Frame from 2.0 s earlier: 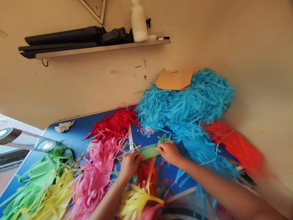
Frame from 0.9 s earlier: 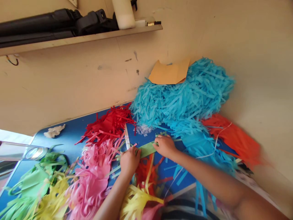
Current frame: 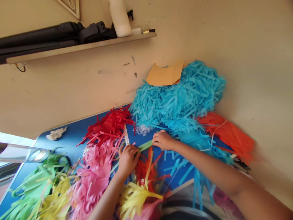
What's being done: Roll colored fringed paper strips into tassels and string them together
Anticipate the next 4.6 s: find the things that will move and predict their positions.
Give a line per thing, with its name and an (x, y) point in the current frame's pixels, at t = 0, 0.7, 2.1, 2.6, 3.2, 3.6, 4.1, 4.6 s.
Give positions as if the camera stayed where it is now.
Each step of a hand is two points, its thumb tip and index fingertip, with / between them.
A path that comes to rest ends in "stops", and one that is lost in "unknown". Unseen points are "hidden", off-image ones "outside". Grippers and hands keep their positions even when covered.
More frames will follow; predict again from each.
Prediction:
left hand: (139, 151)/(140, 151) (139, 147)/(137, 152) (136, 150)/(137, 152) (137, 148)/(136, 150) (138, 147)/(143, 149) (142, 146)/(142, 145) (138, 145)/(140, 145) (134, 145)/(134, 146)
right hand: (154, 144)/(153, 145) (153, 141)/(155, 142) (152, 141)/(154, 141) (152, 139)/(154, 139) (147, 141)/(149, 142) (147, 140)/(149, 141) (143, 141)/(145, 142) (150, 138)/(151, 138)

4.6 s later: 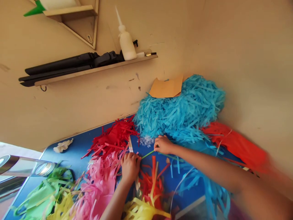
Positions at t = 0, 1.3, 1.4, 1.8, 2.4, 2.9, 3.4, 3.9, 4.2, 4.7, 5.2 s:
green fringed paper tassel: (147, 155) (144, 152) (144, 152) (157, 174) outside outside outside (147, 217) (153, 218) (158, 217) outside
left hand: (139, 157)/(139, 158) (145, 156)/(145, 158) (145, 156)/(145, 158) (140, 176)/(146, 174) (151, 212)/(155, 206) (130, 215)/(132, 209) (134, 197)/(136, 195) (139, 194)/(139, 193) (146, 194)/(150, 194) (153, 197)/(153, 196) (164, 206)/(162, 204)
right hand: (155, 149)/(156, 150) (148, 153)/(151, 155) (148, 154)/(150, 155) (141, 170)/(145, 171) (154, 204)/(154, 196) (144, 164)/(144, 167) (149, 147)/(149, 147) (144, 166)/(144, 168) (150, 188)/(151, 191) (157, 191)/(156, 195) (161, 203)/(163, 203)

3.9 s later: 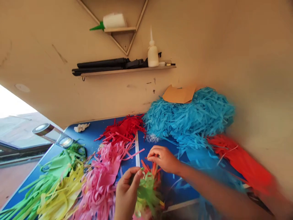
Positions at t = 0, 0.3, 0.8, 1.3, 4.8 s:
green fringed paper tassel: (147, 191) (152, 192) (156, 192) (157, 195) hidden
white string: (223, 156) (223, 156) (223, 156) (223, 156) outside
left hand: (144, 171)/(143, 173) (150, 173)/(152, 174) (154, 177)/(154, 178) (162, 186)/(161, 184) unknown
right hand: (149, 156)/(148, 157) (153, 170)/(153, 173) (158, 174)/(157, 176) (161, 183)/(162, 183) outside

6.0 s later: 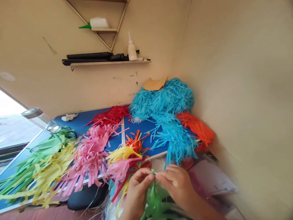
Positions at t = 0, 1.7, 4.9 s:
green fringed paper tassel: (154, 199) (135, 189) (119, 181)
bunch of multicolored paper tassels: (126, 162) (121, 197) (112, 214)
white string: (156, 174) (151, 159) (170, 142)
left hand: (154, 175)/(149, 174) (151, 161)/(152, 166) (108, 182)/(105, 192)
right hand: (158, 174)/(160, 182) (159, 169)/(157, 159) unknown

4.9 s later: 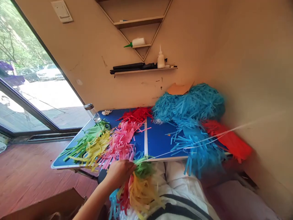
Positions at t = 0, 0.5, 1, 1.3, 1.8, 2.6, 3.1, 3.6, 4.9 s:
green fringed paper tassel: (143, 167) (159, 157) (179, 138) (183, 150) (185, 153) (181, 153) (163, 148) (177, 172) (175, 168)
bunch of multicolored paper tassels: (136, 193) (154, 179) (157, 152) (164, 166) (165, 168) (161, 160) (150, 151) (155, 174) (160, 177)
white string: (192, 145) (164, 155) (141, 146) (182, 152) (178, 145) (171, 137) (208, 142) (211, 161) (217, 163)
left hand: (135, 165)/(132, 173) (147, 162)/(147, 158) (130, 157)/(130, 160) (130, 149)/(131, 148) (131, 148)/(130, 146) (136, 130)/(135, 132) (168, 163)/(170, 163) (164, 155)/(161, 146) (164, 151)/(164, 155)

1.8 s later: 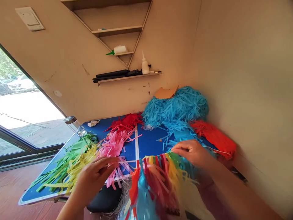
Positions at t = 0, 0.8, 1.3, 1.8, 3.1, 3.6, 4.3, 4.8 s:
green fringed paper tassel: (174, 161) (171, 162) (152, 158) (168, 185) (165, 181) (153, 175) (136, 166) (154, 167)
bunch of multicolored paper tassels: (155, 183) (150, 173) (139, 165) (145, 191) (149, 195) (144, 194) (136, 192) (148, 182)
white string: (167, 153) (160, 145) (195, 146) (200, 167) (205, 169) (148, 159) (147, 175) (153, 152)
left hand: (115, 166)/(116, 163) (121, 143)/(121, 145) (159, 174)/(161, 174) (154, 166)/(151, 156) (152, 164)/(153, 167) unknown
right hand: (173, 149)/(173, 154) (162, 145)/(165, 147) (153, 150)/(157, 155) (155, 171)/(155, 160) (155, 158)/(157, 162) (236, 152)/(237, 159) (142, 189)/(133, 164) (149, 183)/(144, 152)

